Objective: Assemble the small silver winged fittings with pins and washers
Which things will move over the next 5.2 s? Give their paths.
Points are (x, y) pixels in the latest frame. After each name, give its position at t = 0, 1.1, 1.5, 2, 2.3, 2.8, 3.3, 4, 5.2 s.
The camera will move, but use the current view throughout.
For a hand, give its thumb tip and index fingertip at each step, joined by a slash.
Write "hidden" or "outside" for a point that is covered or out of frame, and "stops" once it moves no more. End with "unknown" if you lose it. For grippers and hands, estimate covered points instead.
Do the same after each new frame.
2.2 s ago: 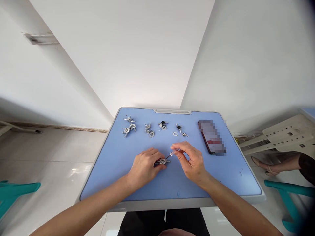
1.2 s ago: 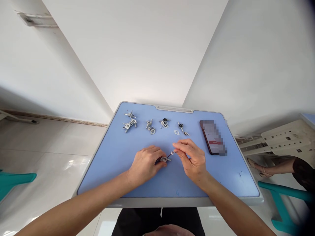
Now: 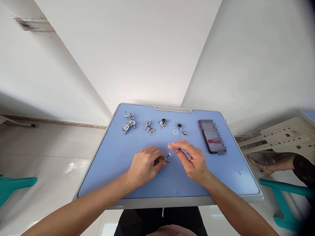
small clear-handled screwdriver: (172, 153) (177, 153) (192, 143) (194, 143) (193, 141) (195, 139) (192, 140) (190, 145) (163, 162)
silver winged fitting: (162, 159) (161, 156) (163, 145) stops
silver winged fitting: (132, 123) (132, 123) (132, 123) (132, 123) (132, 123) (132, 123) (133, 122) (137, 131) (160, 161)
silver oval washer plate: hidden hidden (164, 145) (170, 145) (170, 141) stops
left hand: (163, 161)/(163, 160) (161, 156)/(164, 155) (165, 145)/(166, 145) (166, 145)/(171, 142) (161, 150)/(166, 145) (179, 158)/(181, 142) (137, 124)/(139, 119) (142, 133)/(141, 132) (156, 164)/(157, 162)
right hand: (178, 150)/(170, 147) (184, 152)/(177, 151) (199, 140)/(195, 135) (199, 140)/(194, 135) (199, 138)/(193, 133) (202, 135)/(197, 130) (197, 138)/(193, 132) (196, 140)/(192, 137) (171, 157)/(162, 158)

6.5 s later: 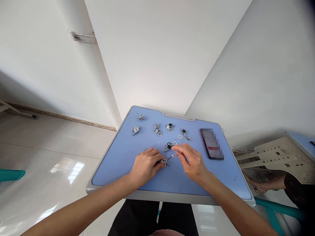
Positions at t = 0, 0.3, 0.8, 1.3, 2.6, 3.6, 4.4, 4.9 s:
small clear-handled screwdriver: (174, 155) (172, 155) (169, 158) (171, 156) (172, 157) (174, 158) (170, 160) (164, 163)
silver winged fitting: (164, 162) (164, 163) (164, 163) (164, 163) (165, 163) (164, 163) (159, 165) (158, 166)
right hand: (180, 152)/(172, 148) (177, 150)/(170, 144) (170, 150)/(169, 150) (173, 152)/(175, 150) (175, 151)/(170, 144) (177, 154)/(175, 138) (174, 159)/(172, 148) (170, 161)/(159, 161)

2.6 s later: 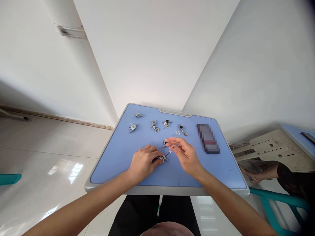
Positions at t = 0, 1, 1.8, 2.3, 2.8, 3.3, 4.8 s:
small clear-handled screwdriver: (170, 151) (171, 153) (168, 154) (162, 158) (156, 155) (157, 157) (160, 155)
left hand: (161, 158)/(163, 156) (161, 159)/(163, 156) (157, 161)/(159, 157) (157, 160)/(159, 160) (158, 158)/(157, 160) (158, 160)/(156, 161) (157, 160)/(159, 160)
right hand: (173, 146)/(168, 139) (174, 149)/(173, 133) (172, 153)/(170, 143) (168, 156)/(158, 156) (159, 154)/(151, 147) (159, 155)/(154, 154) (167, 151)/(154, 148)

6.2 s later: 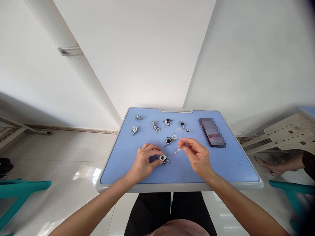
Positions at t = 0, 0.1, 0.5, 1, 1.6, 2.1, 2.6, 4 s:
silver winged fitting: (164, 159) (165, 159) (165, 159) (162, 160) (162, 158) (162, 158) (162, 159) (143, 153)
silver winged fitting: (134, 130) (134, 130) (134, 130) (134, 130) (134, 130) (134, 130) (134, 129) (171, 165)
silver oval washer plate: (162, 157) (162, 156) (162, 155) (158, 153) (145, 146) (142, 146) stops
small silver lever disc: hidden hidden hidden hidden (154, 147) (148, 144) stops
left hand: (162, 159)/(164, 156) (161, 158)/(164, 155) (161, 156)/(162, 154) (158, 155)/(160, 152) (145, 147)/(147, 145) (136, 143)/(139, 139) (135, 128)/(137, 125) (167, 162)/(171, 165)
right hand: (184, 145)/(179, 140) (184, 145)/(180, 141) (180, 148)/(170, 147) (164, 157)/(161, 159) (159, 146)/(156, 150) (156, 142)/(154, 145) (168, 153)/(166, 155) (179, 164)/(176, 157)

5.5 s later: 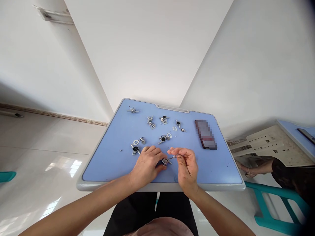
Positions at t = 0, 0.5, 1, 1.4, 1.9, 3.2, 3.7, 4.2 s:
right hand: (180, 155)/(179, 154) (182, 157)/(180, 156) (183, 156)/(181, 155) (182, 157)/(179, 156) (185, 150)/(175, 148) (180, 154)/(172, 148) (174, 157)/(172, 155) (173, 159)/(167, 157)

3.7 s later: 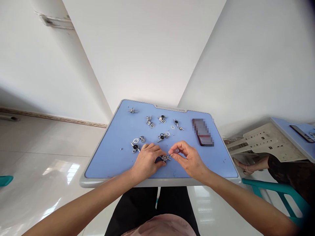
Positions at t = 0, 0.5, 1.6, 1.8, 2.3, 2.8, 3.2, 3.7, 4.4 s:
right hand: (173, 153)/(170, 151) (171, 154)/(166, 153) (177, 152)/(174, 150) (176, 148)/(175, 145) (175, 147)/(173, 140) (176, 148)/(171, 146) (173, 150)/(172, 149) (179, 149)/(172, 145) (175, 151)/(166, 149)

